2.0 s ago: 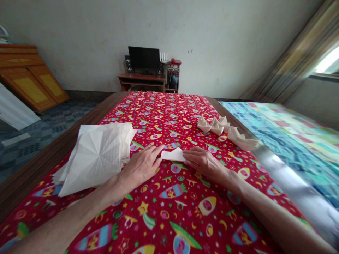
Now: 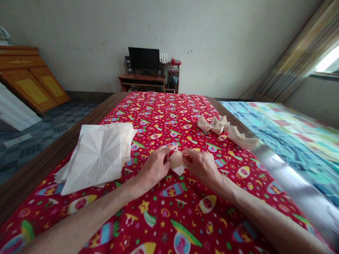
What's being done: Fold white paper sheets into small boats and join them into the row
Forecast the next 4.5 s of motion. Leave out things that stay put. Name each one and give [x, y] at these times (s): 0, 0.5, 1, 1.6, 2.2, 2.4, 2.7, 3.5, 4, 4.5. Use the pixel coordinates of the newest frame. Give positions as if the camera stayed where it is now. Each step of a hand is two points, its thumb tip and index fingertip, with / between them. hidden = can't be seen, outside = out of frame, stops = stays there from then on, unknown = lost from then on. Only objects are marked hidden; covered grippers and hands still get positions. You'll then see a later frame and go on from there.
left hand: [167, 159]/[176, 147] [167, 161]/[177, 152] [168, 162]/[173, 160] [165, 164]/[174, 158] [169, 166]/[174, 165] [169, 166]/[173, 166] [168, 168]/[176, 162] [172, 170]/[173, 168] [173, 171]/[173, 171] [169, 161]/[165, 164]
right hand: [186, 156]/[186, 160] [183, 161]/[179, 158] [183, 164]/[183, 165] [184, 165]/[183, 165] [185, 171]/[177, 169] [184, 171]/[175, 171] [185, 171]/[178, 171] [178, 169]/[179, 171] [180, 170]/[180, 172] [182, 162]/[184, 167]

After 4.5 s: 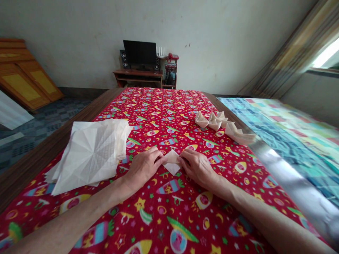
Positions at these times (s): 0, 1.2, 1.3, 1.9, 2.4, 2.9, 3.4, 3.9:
left hand: [166, 158]/[162, 161] [173, 174]/[179, 159] [173, 176]/[178, 160] [173, 177]/[177, 160] [164, 159]/[168, 159] [162, 158]/[160, 162] [163, 158]/[165, 151] [163, 160]/[174, 154]
right hand: [179, 159]/[182, 164] [179, 158]/[181, 161] [180, 158]/[181, 162] [182, 171]/[171, 164] [182, 160]/[184, 163] stops

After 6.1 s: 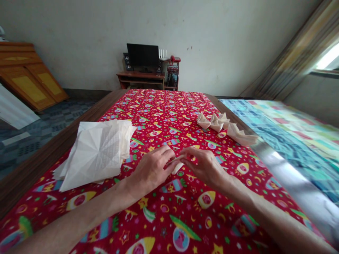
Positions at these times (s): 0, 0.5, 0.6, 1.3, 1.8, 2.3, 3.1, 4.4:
white folded paper boat: [177, 165] [178, 158] [180, 160] [180, 163] [181, 162] [181, 164] [178, 162] [177, 160]
left hand: [179, 160]/[173, 163] [169, 158]/[171, 159] [171, 162]/[173, 164] [175, 168]/[176, 168] [175, 170]/[175, 170] [175, 172]/[184, 173] [171, 165]/[168, 169] [173, 168]/[171, 171]
right hand: [183, 160]/[180, 155] [186, 156]/[181, 155] [186, 157]/[180, 156] [190, 170]/[187, 173] [191, 167]/[189, 167] [190, 168]/[186, 167] [187, 163]/[186, 165] [184, 167]/[183, 169]

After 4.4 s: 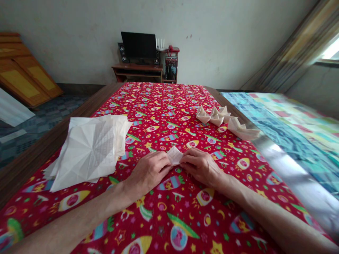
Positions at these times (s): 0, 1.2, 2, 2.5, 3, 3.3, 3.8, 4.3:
white folded paper boat: [175, 156] [174, 154] [174, 152] [173, 155] [170, 154] [171, 154] [170, 155] [170, 149]
left hand: [172, 165]/[169, 168] [168, 155]/[166, 152] [173, 175]/[179, 160] [165, 170]/[167, 158] [160, 154]/[166, 147] [163, 158]/[169, 153] [170, 157]/[166, 154] [174, 152]/[174, 147]
right hand: [182, 163]/[181, 166] [181, 154]/[184, 157] [181, 169]/[169, 160] [188, 171]/[177, 163] [177, 159]/[177, 156] [177, 158]/[177, 156] [177, 157]/[177, 156] [178, 155]/[174, 152]

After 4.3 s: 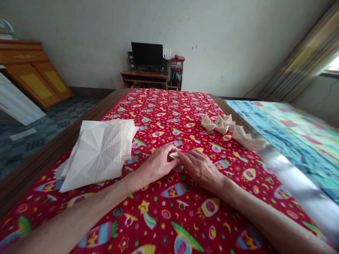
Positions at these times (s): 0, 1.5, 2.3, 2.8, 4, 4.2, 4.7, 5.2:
white folded paper boat: [174, 155] [179, 157] stops
left hand: [179, 159]/[179, 153] [175, 154]/[182, 148] [176, 160]/[177, 159] [174, 162]/[173, 165] [173, 161]/[173, 163] [175, 160]/[173, 161] [180, 156]/[171, 160] [173, 158]/[168, 159]
right hand: [183, 162]/[178, 159] [183, 155]/[181, 155] [188, 160]/[183, 159] [188, 161]/[185, 161] [186, 161]/[186, 162] [186, 159]/[187, 162] stops

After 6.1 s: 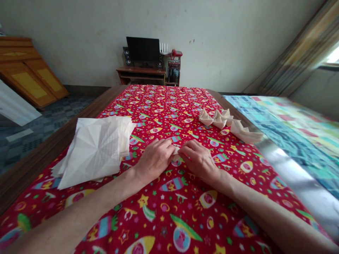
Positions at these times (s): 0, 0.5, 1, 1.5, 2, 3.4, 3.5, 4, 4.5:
white folded paper boat: [176, 152] [175, 152] [175, 153] [174, 154] [175, 155] [173, 156] [173, 156] [178, 155] [177, 143]
left hand: [174, 153]/[171, 156] [173, 155]/[172, 158] [169, 152]/[168, 155] [168, 153]/[168, 155] [168, 155]/[167, 157] [172, 151]/[169, 154] [172, 150]/[170, 154] [175, 148]/[175, 150] [162, 137]/[161, 139]
right hand: [181, 153]/[180, 155] [181, 156]/[181, 159] [181, 152]/[184, 157] [180, 151]/[183, 155] [180, 153]/[183, 156] [179, 157]/[181, 160] [178, 159]/[179, 159] [180, 148]/[181, 152] [192, 138]/[192, 144]

